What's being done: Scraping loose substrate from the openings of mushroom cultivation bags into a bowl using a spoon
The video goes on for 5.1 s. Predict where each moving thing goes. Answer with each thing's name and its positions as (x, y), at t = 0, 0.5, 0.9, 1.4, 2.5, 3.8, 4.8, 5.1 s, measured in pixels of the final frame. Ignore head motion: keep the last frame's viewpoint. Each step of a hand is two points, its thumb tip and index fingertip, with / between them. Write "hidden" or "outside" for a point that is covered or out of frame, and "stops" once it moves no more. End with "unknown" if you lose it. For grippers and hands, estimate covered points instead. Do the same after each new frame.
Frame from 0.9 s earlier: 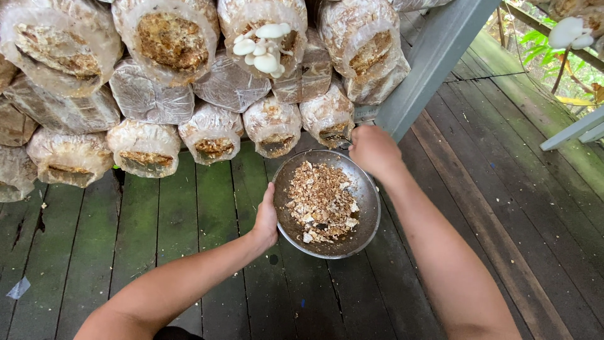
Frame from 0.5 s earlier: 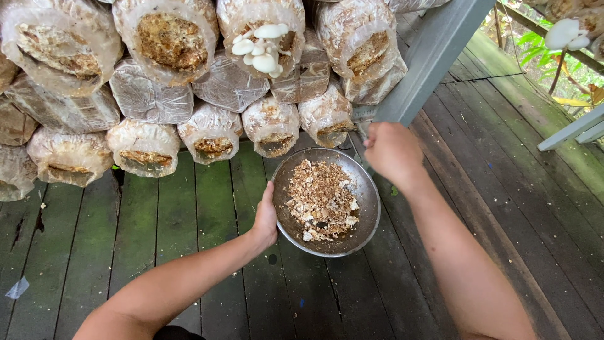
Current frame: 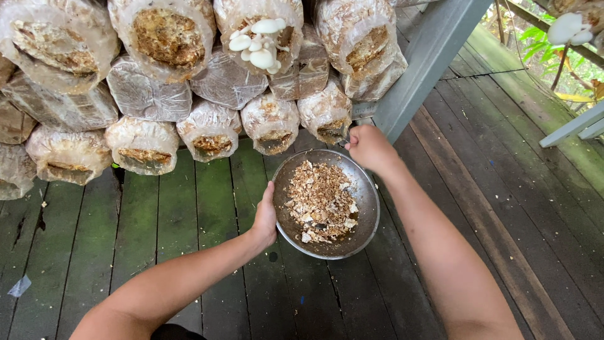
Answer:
metal spoon: (341, 142) (340, 136) (331, 140) (333, 136) (344, 181) (346, 139) stops
right hand: (350, 149)/(356, 152) (347, 152)/(354, 155) (338, 152)/(344, 156) (340, 150)/(345, 152) (367, 200)/(365, 197) (348, 152)/(342, 157) (338, 156)/(328, 159) (342, 153)/(335, 157)

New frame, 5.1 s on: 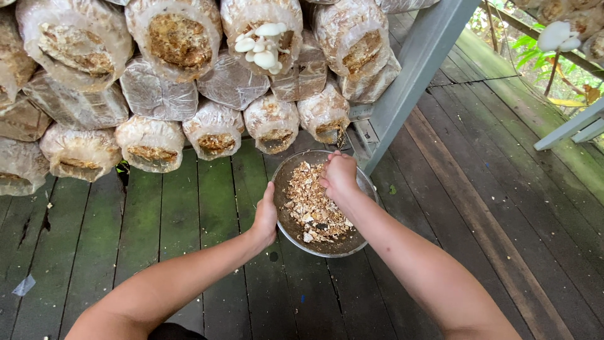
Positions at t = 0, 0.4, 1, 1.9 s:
metal spoon: (340, 142) (336, 144) (343, 183) (353, 125)
right hand: (339, 153)/(332, 156) (340, 155)/(333, 161) (349, 189)/(352, 197) (356, 139)/(349, 148)

